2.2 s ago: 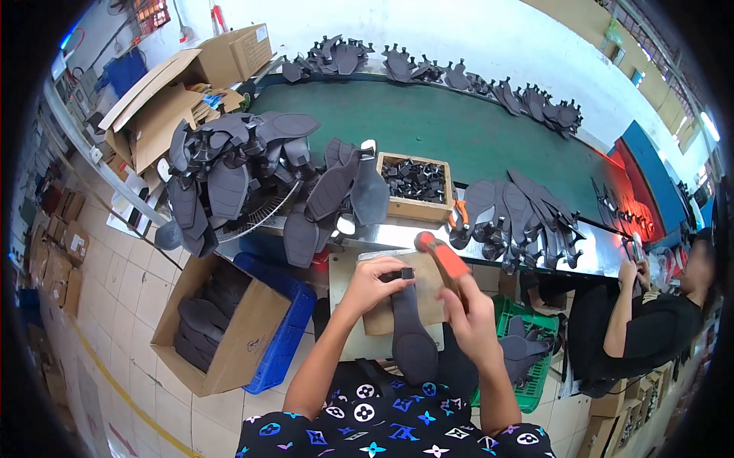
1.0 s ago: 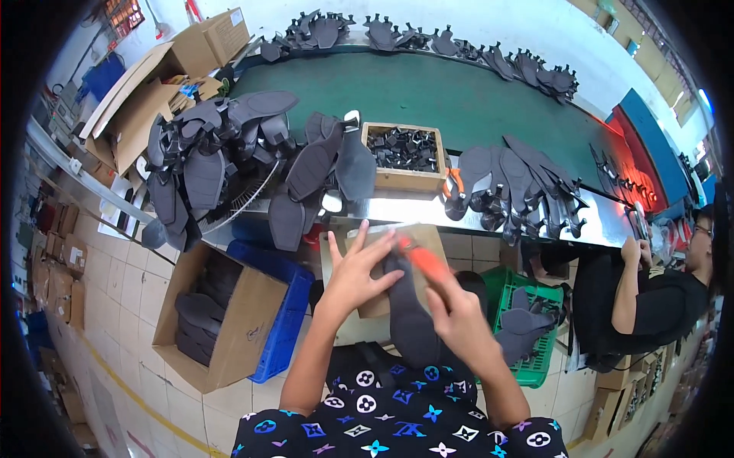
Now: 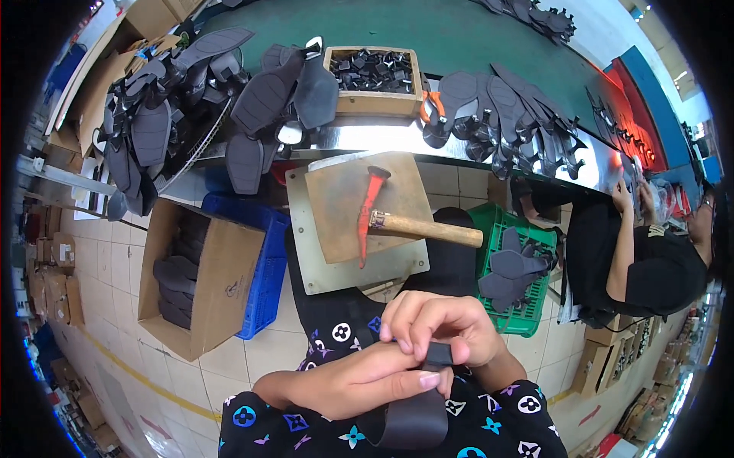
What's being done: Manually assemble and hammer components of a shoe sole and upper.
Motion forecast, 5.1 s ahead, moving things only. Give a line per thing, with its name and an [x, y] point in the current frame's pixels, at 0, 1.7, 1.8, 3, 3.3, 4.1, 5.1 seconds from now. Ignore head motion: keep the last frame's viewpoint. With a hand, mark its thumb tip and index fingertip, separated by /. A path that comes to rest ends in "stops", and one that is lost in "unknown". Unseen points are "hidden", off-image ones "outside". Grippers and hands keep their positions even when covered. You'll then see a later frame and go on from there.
red-headed hammer with wooden handle: [396, 223] [396, 223] [396, 223] [515, 292] [522, 274] [534, 202] [384, 146]
black heeled shoe sole: [413, 412] [529, 98] stops
small black heel tip: hidden hidden hidden hidden hidden [475, 238] [367, 166]
left hand: [435, 380]/[452, 387] [464, 247]/[462, 211] [468, 248]/[467, 212] [382, 133]/[360, 92] [355, 78]/[349, 69] [456, 241]/[466, 226] [367, 180]/[363, 164]
right hand: [467, 357]/[413, 355] [553, 175]/[563, 176] [553, 168]/[561, 170] [497, 302]/[498, 299] [496, 284]/[492, 279] [482, 252]/[477, 216] [377, 177]/[374, 164]

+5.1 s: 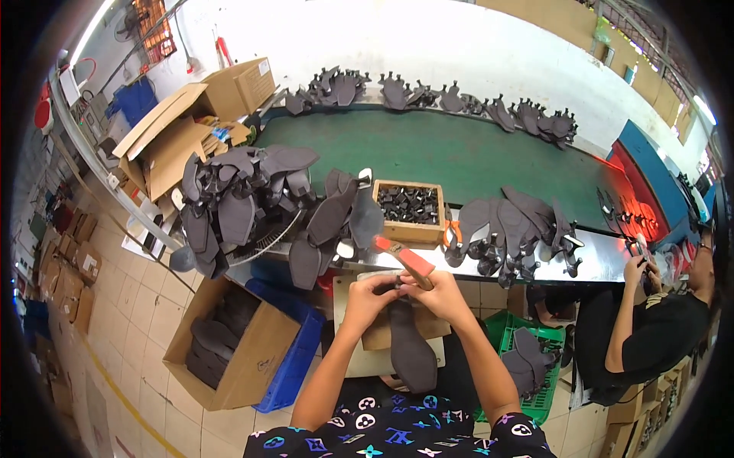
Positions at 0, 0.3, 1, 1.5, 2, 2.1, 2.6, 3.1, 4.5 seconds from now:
red-headed hammer with wooden handle: [413, 266] [382, 288] [481, 287] [425, 303] [404, 309] [408, 318] stops
black heeled shoe sole: [408, 338] [409, 342] [406, 342] [410, 343] [421, 423] [418, 429] outside outside [519, 210]
small black heel tip: [399, 281] [399, 282] [398, 287] [411, 321] [430, 370] [430, 376] [447, 425] hidden hidden
left hand: [398, 291]/[396, 279] [396, 295]/[392, 279] [398, 296]/[399, 278] [405, 308]/[395, 274] [429, 386]/[419, 394] [428, 393]/[424, 402] [433, 437]/[436, 442] [445, 428]/[444, 432] [457, 317]/[441, 265]
right hand: [406, 289]/[405, 280] [410, 292]/[406, 281] [457, 332]/[466, 297] [435, 329]/[433, 301] [431, 333]/[416, 314] [432, 358]/[417, 338] [450, 431]/[438, 410] [458, 422]/[444, 406] [548, 217]/[539, 226]

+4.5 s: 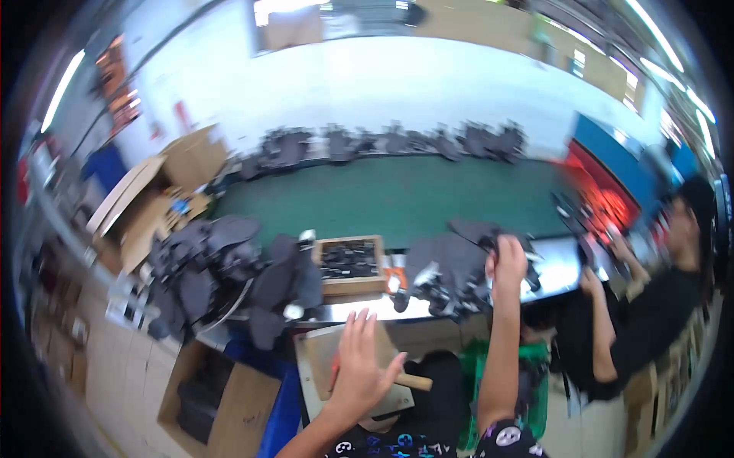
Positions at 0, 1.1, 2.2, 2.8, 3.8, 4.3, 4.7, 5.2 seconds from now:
red-headed hammer with wooden handle: [373, 372] [505, 390] [435, 358] [418, 323] [385, 345] [375, 323] [389, 349] [427, 363]
black heeled shoe sole: [482, 237] [502, 239] stops
black heeled shoe sole: hidden [357, 366] [365, 366] [382, 391] [383, 392] [380, 389] [381, 392] [379, 386]
small black heel tip: hidden hidden [369, 398] [369, 347] [365, 341] stops
left hand: [410, 359]/[382, 314] [382, 258]/[379, 256] [358, 333]/[345, 312] [376, 348]/[372, 338] [375, 348]/[368, 336] [374, 347]/[370, 335] [372, 348]/[368, 334] [373, 360]/[344, 313]
right hand: [504, 242]/[497, 252] [487, 396]/[485, 395] [384, 402]/[385, 394] [383, 345]/[382, 344] [375, 346]/[374, 335] [384, 337]/[382, 321] [393, 383]/[394, 353] [405, 394]/[409, 386]

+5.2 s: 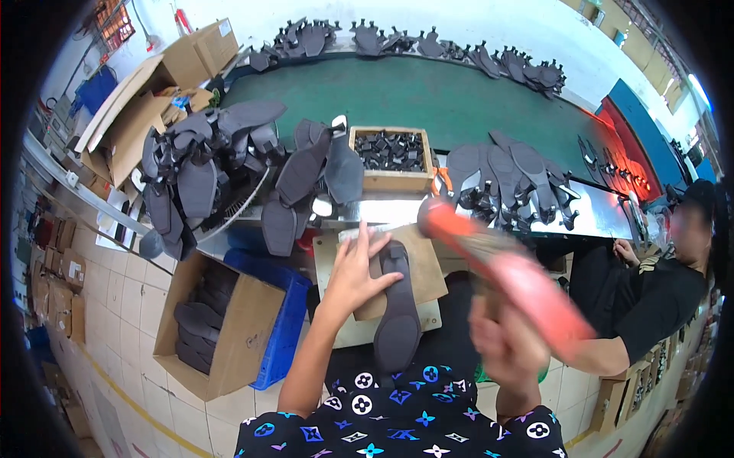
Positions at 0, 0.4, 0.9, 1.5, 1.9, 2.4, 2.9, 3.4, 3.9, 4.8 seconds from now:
red-headed hammer with wooden handle: [505, 281] [556, 290] [402, 255] [401, 278] [401, 278] [401, 278] [401, 278] [401, 278] [431, 295] [525, 345]
black heeled shoe sole: [398, 307] [399, 306] [408, 379] [409, 436] [422, 440] [467, 357] [527, 322] [531, 317] stops
black heeled shoe sole: hidden hidden hidden hidden hidden hidden hidden hidden [362, 284] [378, 280]
small black heel tip: [396, 251] [396, 251] [407, 331] [425, 375] [439, 374] hidden hidden hidden hidden hidden
left hand: [400, 275]/[367, 218] [402, 273]/[383, 225] [407, 349]/[411, 337] [431, 399]/[451, 413] [443, 394]/[456, 415] [495, 300]/[486, 261] [471, 297]/[467, 258] [462, 265]/[432, 210] [347, 260]/[356, 247] [375, 155]/[369, 151]
right hand: [476, 319]/[476, 309] [459, 326]/[461, 297] [435, 280]/[423, 252] [444, 385]/[416, 383] [465, 372]/[429, 384] [492, 352]/[477, 333] [548, 279]/[553, 280] [505, 229]/[489, 209] [455, 315]/[461, 296] [498, 352]/[496, 348]

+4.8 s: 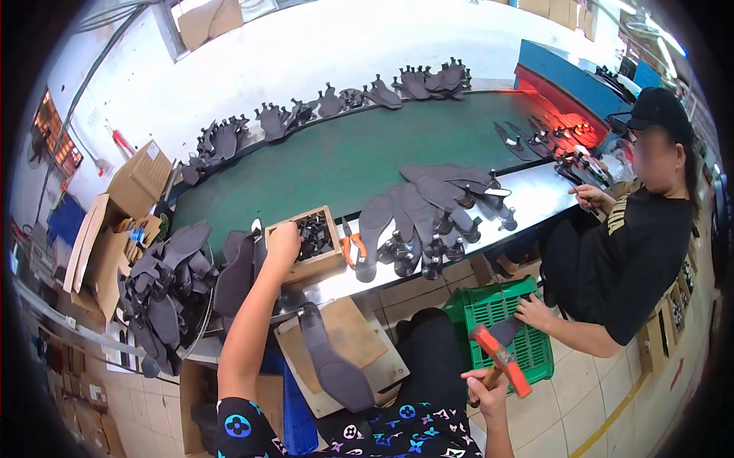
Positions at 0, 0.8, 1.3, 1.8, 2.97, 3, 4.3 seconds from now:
red-headed hammer with wooden handle: [499, 363] [439, 345] [441, 341] [447, 304] [325, 306] [325, 308] [341, 341]
black heeled shoe sole: [330, 361] [330, 361] [330, 361] [330, 361] [357, 367] stops
small black heel tip: hidden [352, 359] [367, 336] [381, 314] hidden hidden hidden
left hand: [302, 237]/[295, 236] [387, 378]/[385, 366] [386, 372]/[395, 356] [392, 345]/[388, 331] [333, 327]/[326, 315] [333, 328]/[327, 315] [339, 342]/[297, 302]
right hand: [470, 380]/[467, 377] [402, 374]/[402, 367] [401, 373]/[405, 367] [407, 340]/[403, 335] [336, 322]/[334, 312] [337, 323]/[334, 312] [354, 365]/[346, 334]

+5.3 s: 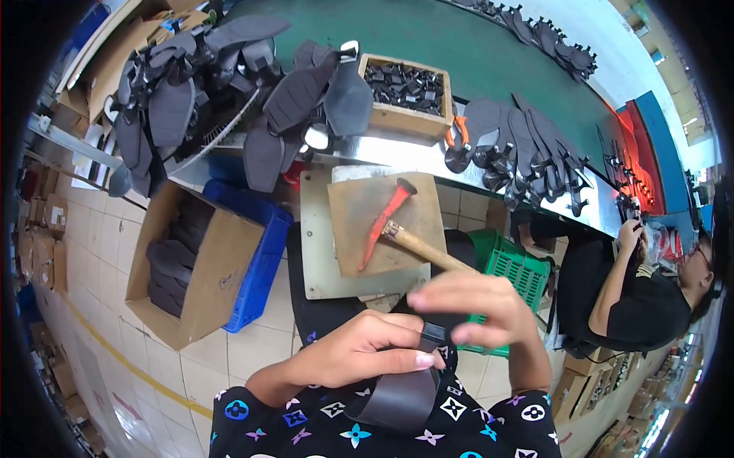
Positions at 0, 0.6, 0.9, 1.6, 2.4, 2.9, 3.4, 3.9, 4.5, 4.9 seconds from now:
red-headed hammer with wooden handle: [403, 237] [403, 237] [403, 237] [403, 237] [441, 257] [458, 267] [527, 319] [551, 284] [561, 283] [558, 289]
black heeled shoe sole: [401, 392] [402, 431] [403, 406] [344, 149] [333, 85] stops
black heeled shoe sole: hidden hidden hidden hidden [462, 167] [383, 248] [386, 243] stops
small black heel tip: [434, 332] [393, 375] hidden hidden [343, 31] stops
small black heel tip: hidden hidden hidden hidden hidden hidden hidden hidden [468, 133] [470, 293]
left hand: [427, 360]/[437, 355] [433, 413]/[429, 405] [437, 362]/[431, 352] [336, 136]/[343, 119] [425, 169]/[402, 105] [354, 213]/[341, 194] [391, 103]/[386, 100] [391, 100]/[390, 94] [459, 131]/[458, 127] [451, 292]/[450, 268]
right hand: [436, 324]/[423, 292] [456, 394]/[435, 371] [446, 349]/[422, 333] [515, 254]/[517, 235] [441, 217]/[396, 167] [459, 304]/[464, 298] [504, 313]/[501, 305] [514, 275]/[508, 266] [517, 271]/[524, 248] [466, 303]/[467, 271]

